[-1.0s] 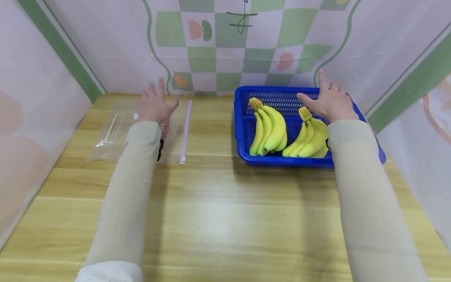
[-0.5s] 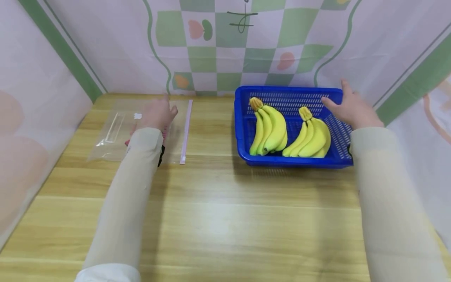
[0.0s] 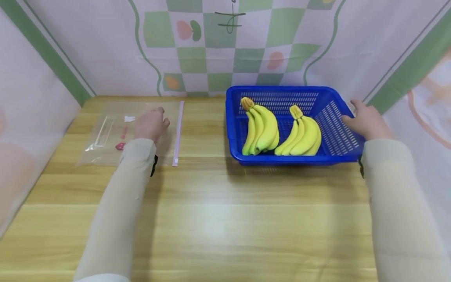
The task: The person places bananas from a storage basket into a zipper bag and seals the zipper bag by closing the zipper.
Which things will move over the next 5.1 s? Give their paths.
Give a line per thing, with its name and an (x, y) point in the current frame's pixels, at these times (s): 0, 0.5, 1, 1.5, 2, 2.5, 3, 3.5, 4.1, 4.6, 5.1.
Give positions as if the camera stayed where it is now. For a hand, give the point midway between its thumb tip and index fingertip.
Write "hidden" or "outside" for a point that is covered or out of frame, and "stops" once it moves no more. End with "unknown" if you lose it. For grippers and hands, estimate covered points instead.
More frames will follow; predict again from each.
clear zipper bag with pink print: (130, 132) (130, 132) (130, 132) (130, 132) (138, 131) (138, 132) (137, 131) (133, 131) (130, 128) (131, 125) (131, 121)
left hand: (174, 116) (177, 121) (185, 127) (189, 130) (188, 133) (190, 134) (188, 136) (184, 132) (175, 131) (176, 124) (172, 122)

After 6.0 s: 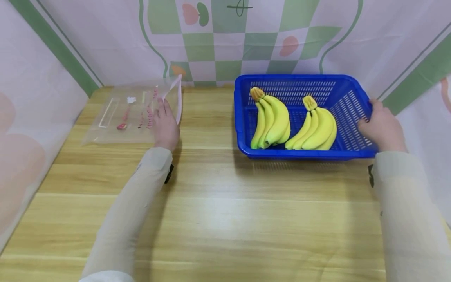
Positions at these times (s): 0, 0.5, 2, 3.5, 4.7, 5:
banana bunch with yellow stem: (316, 128) (316, 128) (316, 128) (310, 128) (308, 127) (307, 126)
right hand: (378, 108) (378, 108) (362, 105) (323, 113) (328, 120) (330, 119)

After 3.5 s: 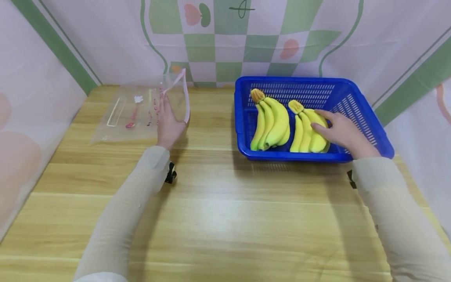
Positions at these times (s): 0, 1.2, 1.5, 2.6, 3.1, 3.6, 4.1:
banana bunch with yellow stem: (309, 130) (307, 129) (306, 128) hidden (319, 110) (315, 97) (297, 88)
left hand: (183, 109) (185, 111) (185, 111) (187, 112) (187, 112) (188, 113) (191, 114)
right hand: (322, 115) (327, 122) (329, 122) unknown

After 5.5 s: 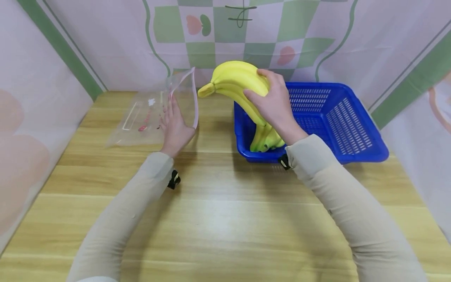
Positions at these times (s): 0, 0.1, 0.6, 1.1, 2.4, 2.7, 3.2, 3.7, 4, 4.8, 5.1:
clear zipper bag with pink print: (156, 112) (156, 112) (157, 111) (158, 110) (166, 112) (167, 112) (167, 114) (167, 114) (168, 114) (164, 115) (164, 115)
banana bunch with yellow stem: (242, 85) (238, 86) (225, 91) (219, 96) (214, 102) (215, 103) (212, 103) (211, 102) (211, 104) (201, 128) (201, 128)
left hand: (191, 113) (191, 112) (195, 108) (196, 107) (207, 107) (208, 107) (204, 109) (200, 106) (202, 107) stops
right hand: (261, 80) (258, 80) (243, 85) (236, 91) (239, 95) (237, 95) (233, 96) (234, 97) (232, 97) (254, 104) (273, 108)

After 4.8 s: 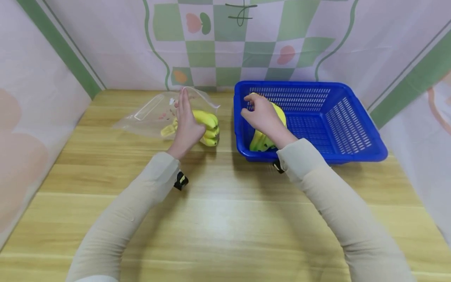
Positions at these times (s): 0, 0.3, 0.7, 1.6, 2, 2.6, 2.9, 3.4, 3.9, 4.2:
banana bunch with brown stem and green tips: (266, 132) (266, 132) (268, 125) (264, 124) (266, 124) (276, 121) (278, 121) (280, 119) (282, 111) (282, 104)
right hand: (254, 104) (273, 108) (289, 118) (285, 118) (288, 118) (297, 112) (299, 111) (299, 110) (300, 103) (301, 97)

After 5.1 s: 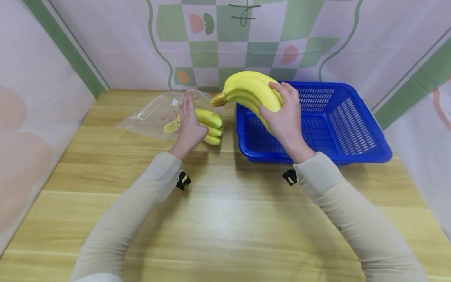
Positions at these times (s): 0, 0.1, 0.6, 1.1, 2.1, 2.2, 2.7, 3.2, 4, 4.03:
banana bunch with brown stem and green tips: (254, 94) (249, 95) (234, 99) (224, 102) (218, 108) (218, 107) (218, 107) (216, 107) stops
right hand: (274, 95) (270, 96) (254, 104) (243, 111) (243, 113) (243, 113) (242, 114) (236, 114) stops

